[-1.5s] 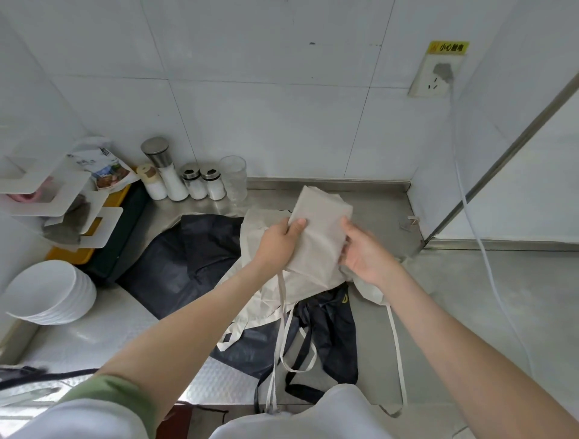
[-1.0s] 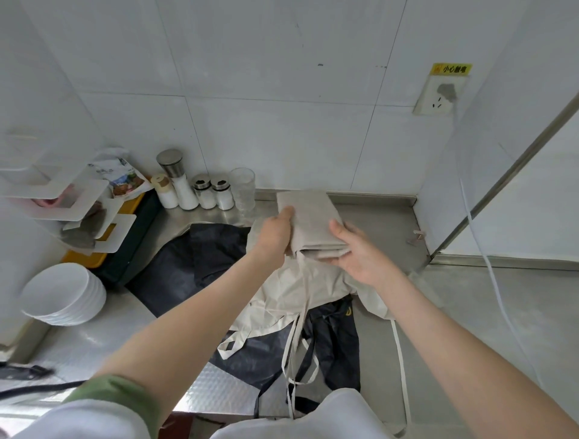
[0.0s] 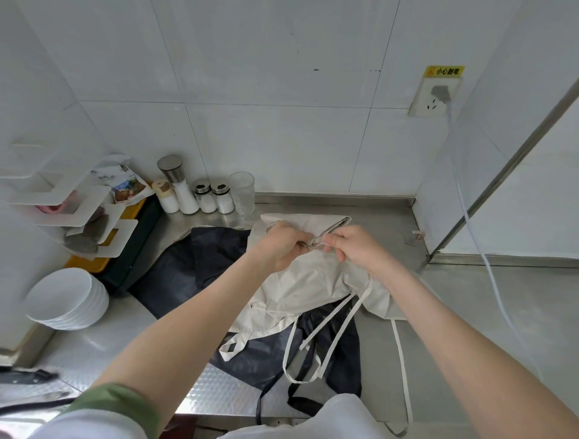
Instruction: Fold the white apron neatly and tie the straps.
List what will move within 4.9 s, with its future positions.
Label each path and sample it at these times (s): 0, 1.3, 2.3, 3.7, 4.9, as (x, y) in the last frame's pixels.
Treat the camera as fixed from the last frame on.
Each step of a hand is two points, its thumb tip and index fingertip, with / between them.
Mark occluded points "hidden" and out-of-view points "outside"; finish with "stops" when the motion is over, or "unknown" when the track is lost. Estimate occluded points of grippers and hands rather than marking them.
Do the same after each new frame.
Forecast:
folded off-white apron with straps: (321, 237) (282, 190) (320, 226) (315, 225) (327, 219)
left hand: (310, 240)/(317, 240) (285, 198)/(285, 188) (310, 257)/(324, 248) (293, 192)/(304, 214) (320, 201)/(320, 211)
right hand: (324, 235)/(325, 249) (313, 234)/(308, 241) (311, 250)/(329, 245) (316, 231)/(319, 215) (330, 217)/(340, 203)

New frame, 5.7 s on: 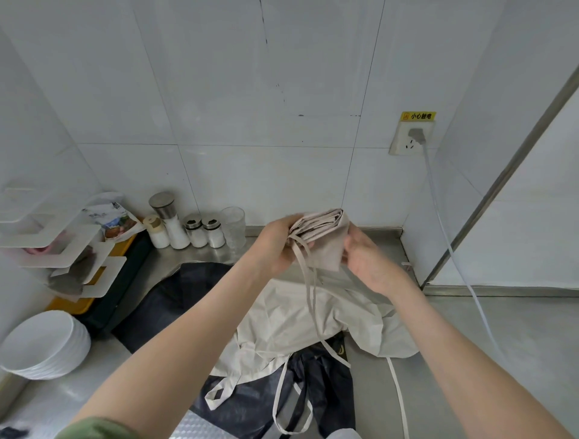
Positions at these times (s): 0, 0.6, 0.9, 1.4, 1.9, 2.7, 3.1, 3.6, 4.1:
folded off-white apron with straps: (321, 239) (320, 248) (313, 264) (313, 285) (309, 285) (315, 274) (319, 272) (316, 257) (313, 267)
left hand: (301, 215)/(316, 220) (320, 226)/(316, 229) (315, 235)/(312, 248) (311, 262)/(315, 252) (297, 264)/(305, 260) (308, 247)/(301, 234) (311, 231)/(318, 250) (308, 253)/(315, 248) (298, 248)/(314, 248)
right hand: (337, 232)/(321, 221) (321, 242)/(316, 233) (329, 221)/(330, 221) (328, 241)/(325, 245) (327, 239)/(327, 248) (331, 256)/(333, 240) (326, 258)/(323, 244) (325, 258)/(320, 244) (328, 261)/(324, 250)

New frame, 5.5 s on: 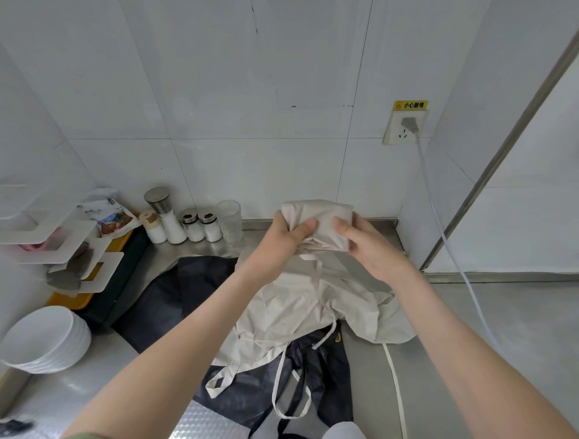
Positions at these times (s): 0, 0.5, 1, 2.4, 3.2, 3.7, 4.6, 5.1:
folded off-white apron with straps: (318, 226) (320, 235) (312, 223) (314, 226) (299, 200) (277, 232) (282, 228) (303, 275)
left hand: (318, 220)/(306, 214) (318, 233)/(311, 231) (307, 217)/(302, 220) (298, 220)/(280, 229) (288, 205)/(289, 209) (267, 225)/(275, 231) (264, 236)/(269, 234) (289, 275)/(300, 263)
right hand: (330, 218)/(325, 217) (325, 220)/(317, 219) (323, 215)/(323, 221) (331, 229)/(318, 227) (316, 218)/(319, 235) (311, 234)/(309, 248) (296, 259)/(294, 273) (310, 242)/(320, 255)

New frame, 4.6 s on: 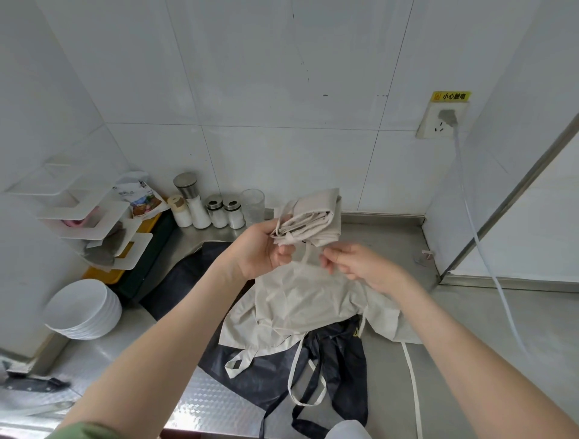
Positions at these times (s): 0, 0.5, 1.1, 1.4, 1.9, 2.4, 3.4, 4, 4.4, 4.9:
folded off-white apron with straps: (308, 218) (328, 267) (323, 255) (314, 251) (328, 243) (303, 209) (292, 204) (300, 207) (306, 212) (289, 240)
left hand: (290, 226)/(296, 224) (314, 266)/(324, 255) (286, 253)/(313, 246) (278, 256)/(303, 247) (310, 235)/(312, 230) (290, 216)/(292, 213) unknown
right hand: (321, 250)/(317, 264) (336, 234)/(346, 248) (358, 229)/(367, 239) (347, 246)/(362, 256) (359, 232)/(360, 239) (310, 246)/(303, 236) (289, 246)/(291, 225) (302, 221)/(292, 244) (296, 248)/(292, 251) (312, 252)/(310, 265)

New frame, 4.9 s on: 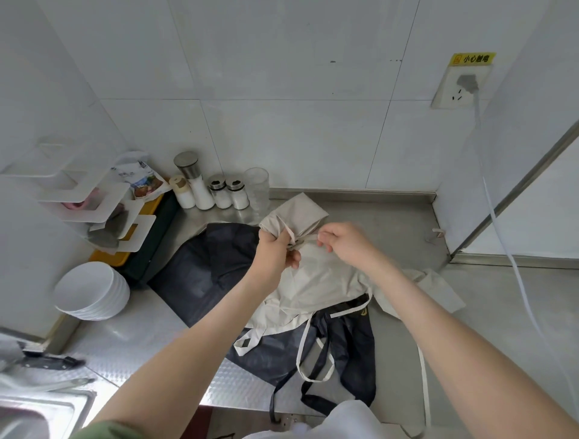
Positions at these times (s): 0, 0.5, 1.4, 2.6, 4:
folded off-white apron with straps: (295, 221) (287, 298) (296, 299) (285, 305) (285, 304)
left hand: (286, 233)/(289, 231) (277, 313)/(285, 285) (294, 278)/(299, 290) (294, 280)/(294, 290) (286, 291)/(285, 292)
right hand: (319, 233)/(318, 246) (299, 292)/(299, 303) (323, 294)/(322, 296) (291, 299)/(287, 295) (310, 269)/(312, 259)

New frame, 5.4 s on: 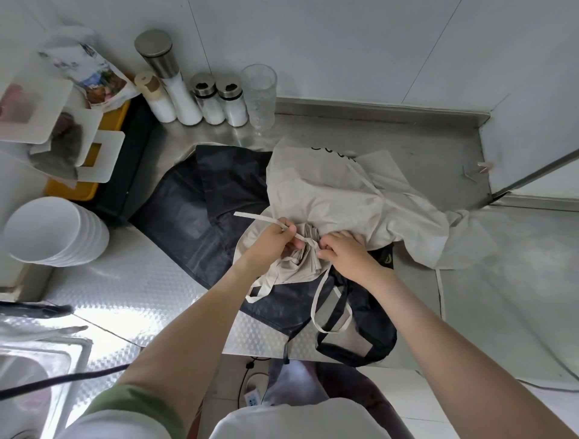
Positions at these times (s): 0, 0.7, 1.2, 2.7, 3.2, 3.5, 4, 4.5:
left hand: (293, 227)/(295, 234) (296, 218)/(300, 229) (265, 229)/(274, 234) (299, 220)/(301, 221) (319, 234)/(315, 244) (299, 221)/(311, 234) (319, 234)/(313, 248) (309, 228)/(310, 251)
right hand: (316, 248)/(319, 248) (332, 230)/(329, 241) (324, 220)/(320, 222) (313, 238)/(309, 242) (330, 223)/(322, 219) (326, 230)/(319, 217) (322, 241)/(315, 229) (316, 234)/(313, 236)

